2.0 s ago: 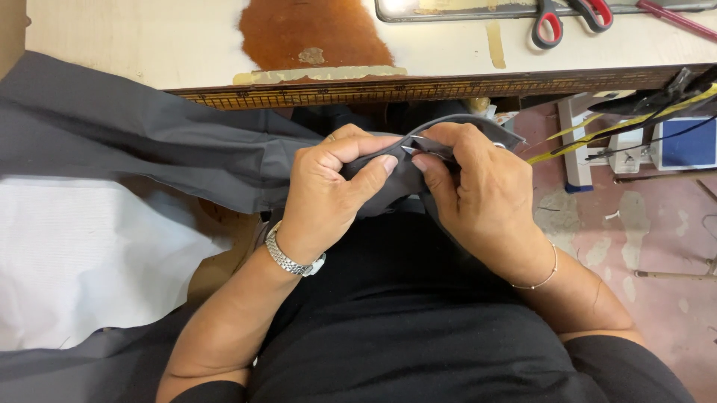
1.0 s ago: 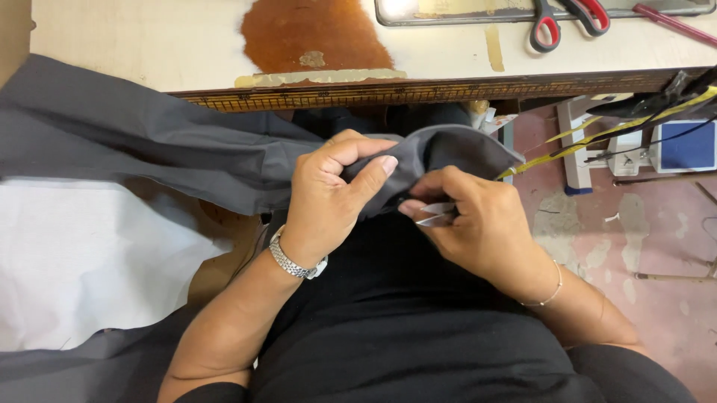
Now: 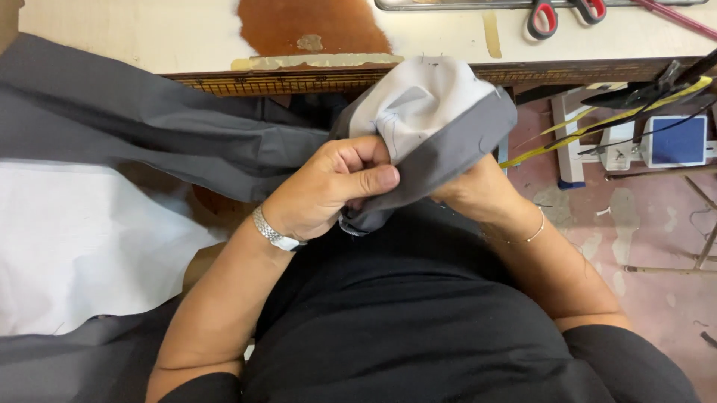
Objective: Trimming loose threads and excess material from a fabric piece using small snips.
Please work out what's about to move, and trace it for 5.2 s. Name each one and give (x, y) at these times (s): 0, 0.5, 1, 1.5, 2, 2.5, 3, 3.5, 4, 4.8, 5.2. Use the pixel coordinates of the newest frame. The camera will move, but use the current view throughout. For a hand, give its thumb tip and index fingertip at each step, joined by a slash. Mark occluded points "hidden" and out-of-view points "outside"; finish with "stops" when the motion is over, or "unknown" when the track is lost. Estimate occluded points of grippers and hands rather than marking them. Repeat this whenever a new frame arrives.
dark grey trouser piece with white pocket lining: (274, 148) (270, 148) (267, 148) (254, 144) (268, 151) (263, 146) (262, 147) (263, 146) (261, 148) (264, 150) (266, 151)
small metal thread snips: (442, 165) (446, 147) (439, 164) (447, 161) (496, 121) (513, 74) (424, 147) (422, 174) (419, 207) (425, 195) (422, 206)
left hand: (397, 171)/(390, 178) (383, 149)/(378, 156) (391, 154)/(368, 129) (362, 132)/(344, 125) (373, 159)/(380, 167) (389, 156)/(386, 142) (395, 155)/(395, 143) (390, 150)/(394, 135) (395, 151)/(384, 129) (377, 170)/(388, 122) (392, 160)/(380, 122)
right hand: (406, 179)/(420, 182) (402, 170)/(412, 179) (405, 176)/(409, 186) (414, 166)/(431, 179) (452, 131)/(469, 80) (507, 80)/(517, 64) (418, 155)/(428, 130) (408, 181)/(424, 159) (412, 162)/(402, 149) (411, 164)/(410, 128) (409, 169)/(421, 173)

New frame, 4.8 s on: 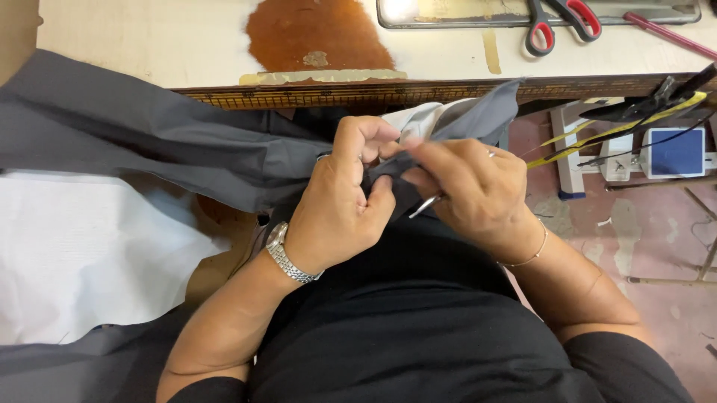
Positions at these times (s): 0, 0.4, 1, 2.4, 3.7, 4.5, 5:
dark grey trouser piece with white pocket lining: (271, 161) (272, 162) (285, 159) (226, 154) (255, 166) stops
small metal thread snips: (427, 205) (424, 216) (456, 205) (476, 147) (424, 183) (445, 210) (428, 210)
left hand: (380, 180)/(390, 135) (394, 170)/(383, 134) (430, 182)/(397, 196) (354, 148)/(345, 145) (370, 196)/(386, 194) (367, 197)/(379, 205) (378, 202)/(384, 204)
right hand: (413, 175)/(412, 140) (411, 180)/(423, 184) (432, 153)/(460, 196) (434, 129)/(437, 132) (417, 189)/(413, 170) (414, 172)/(404, 175) (424, 173)/(412, 177)

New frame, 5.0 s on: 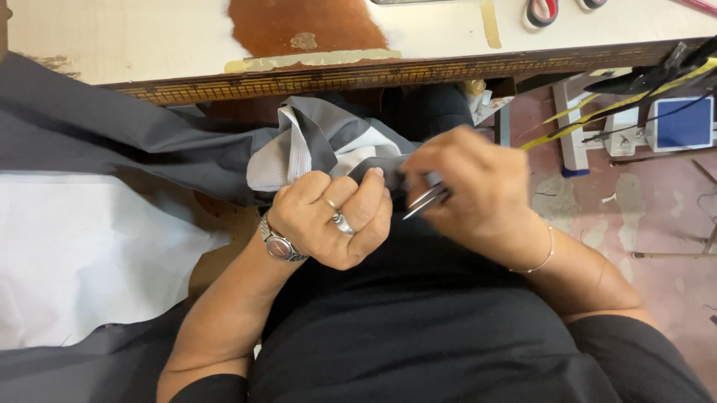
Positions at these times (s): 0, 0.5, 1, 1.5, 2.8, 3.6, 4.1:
dark grey trouser piece with white pocket lining: (237, 161) (240, 159) (240, 161) (197, 150) (257, 162) stops
small metal thread snips: (426, 199) (461, 156) (453, 170) (477, 128) (423, 157) (414, 157) (431, 137)
left hand: (372, 194)/(378, 196) (373, 194)/(376, 200) (364, 190)/(372, 204) (339, 157)/(322, 174) (374, 159)/(401, 143) (375, 163)/(399, 147) (373, 163)/(392, 146)
right hand: (420, 161)/(408, 165) (407, 206)/(403, 146) (411, 167)/(431, 168) (467, 134)/(477, 119) (427, 165)/(424, 138) (415, 167)/(417, 140) (433, 151)/(435, 123)

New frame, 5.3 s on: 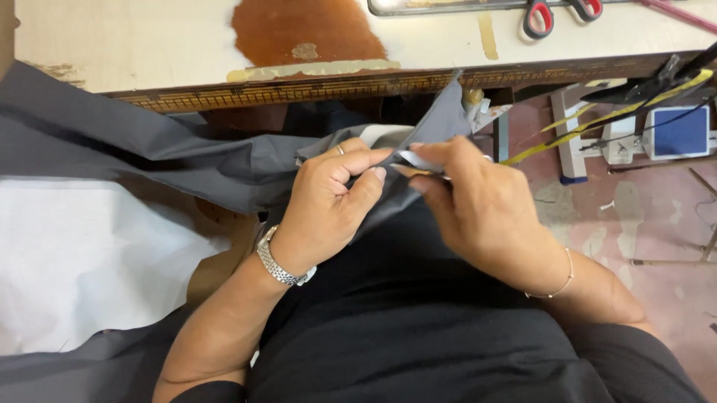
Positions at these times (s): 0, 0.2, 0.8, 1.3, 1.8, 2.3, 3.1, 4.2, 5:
dark grey trouser piece with white pocket lining: (260, 168) (263, 168) (262, 170) (264, 169) (244, 164) (247, 170) (251, 168) (252, 171) (241, 166)
small metal thread snips: (418, 166) (438, 143) (416, 205) (430, 192) (470, 126) (452, 130) (418, 186) (451, 180) (459, 176)
left hand: (377, 170)/(399, 153) (378, 169)/(401, 150) (382, 171)/(402, 159) (381, 174)/(402, 165) (366, 167)/(381, 153) (354, 152)/(360, 168) (377, 195)/(373, 198) (376, 198)/(381, 201) (372, 172)/(379, 155)
right hand: (419, 184)/(422, 150) (431, 166)/(436, 136) (424, 157)/(407, 153) (411, 178)/(405, 185) (448, 125)/(442, 77) (418, 155)/(436, 111) (414, 195)/(410, 170) (439, 155)/(432, 159) (425, 159)/(420, 146)

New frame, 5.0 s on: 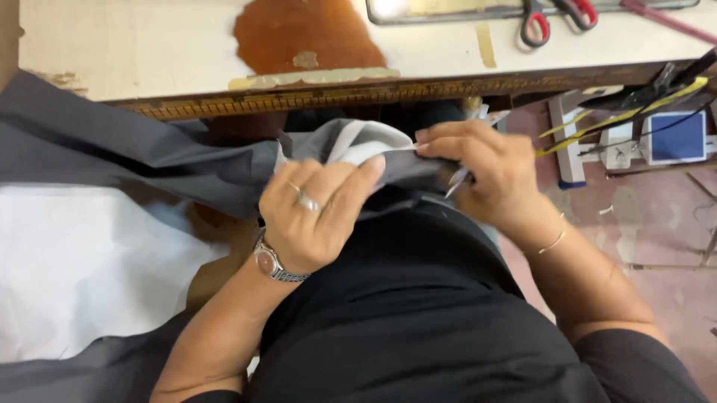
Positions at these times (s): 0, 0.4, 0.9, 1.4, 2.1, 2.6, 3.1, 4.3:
dark grey trouser piece with white pocket lining: (241, 174) (249, 174) stops
small metal thread snips: (457, 181) (484, 98) (413, 159) (432, 174) (405, 227) (454, 145) (446, 138) (446, 126)
left hand: (370, 179)/(377, 162) (374, 166)/(387, 151) (374, 164)/(391, 149) (386, 173)/(403, 172) (382, 176)/(398, 177) (387, 182)/(392, 167) (360, 181)/(370, 193) (371, 198)/(376, 202)
right hand: (423, 164)/(418, 152) (480, 114)/(488, 86) (410, 161)/(412, 140) (386, 188)/(422, 156) (396, 192)/(399, 200) (415, 160)/(418, 148) (447, 151)/(432, 115) (451, 140)/(443, 117)

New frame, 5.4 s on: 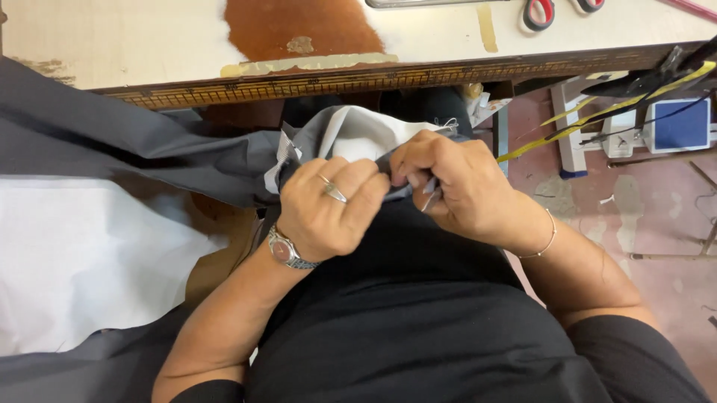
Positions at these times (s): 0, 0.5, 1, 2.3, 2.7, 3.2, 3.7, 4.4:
dark grey trouser piece with white pocket lining: (247, 166) (225, 158) (246, 163) (252, 167) stops
small metal thread snips: (430, 193) (461, 117) (490, 129) (447, 117) (424, 152) (422, 153) (482, 126) (448, 217)
left hand: (381, 181)/(382, 180) (345, 175)/(344, 181) (401, 169)/(401, 160) (391, 171)/(409, 156) (386, 159)/(406, 141) (389, 161)/(407, 142) (386, 161)/(401, 145) (391, 160)/(409, 159)
right hand: (413, 163)/(404, 179) (475, 110)/(473, 103) (432, 130)/(429, 128) (449, 127)/(451, 100) (422, 157)/(423, 132) (419, 158)/(422, 135) (481, 140)/(485, 109) (398, 183)/(426, 195)

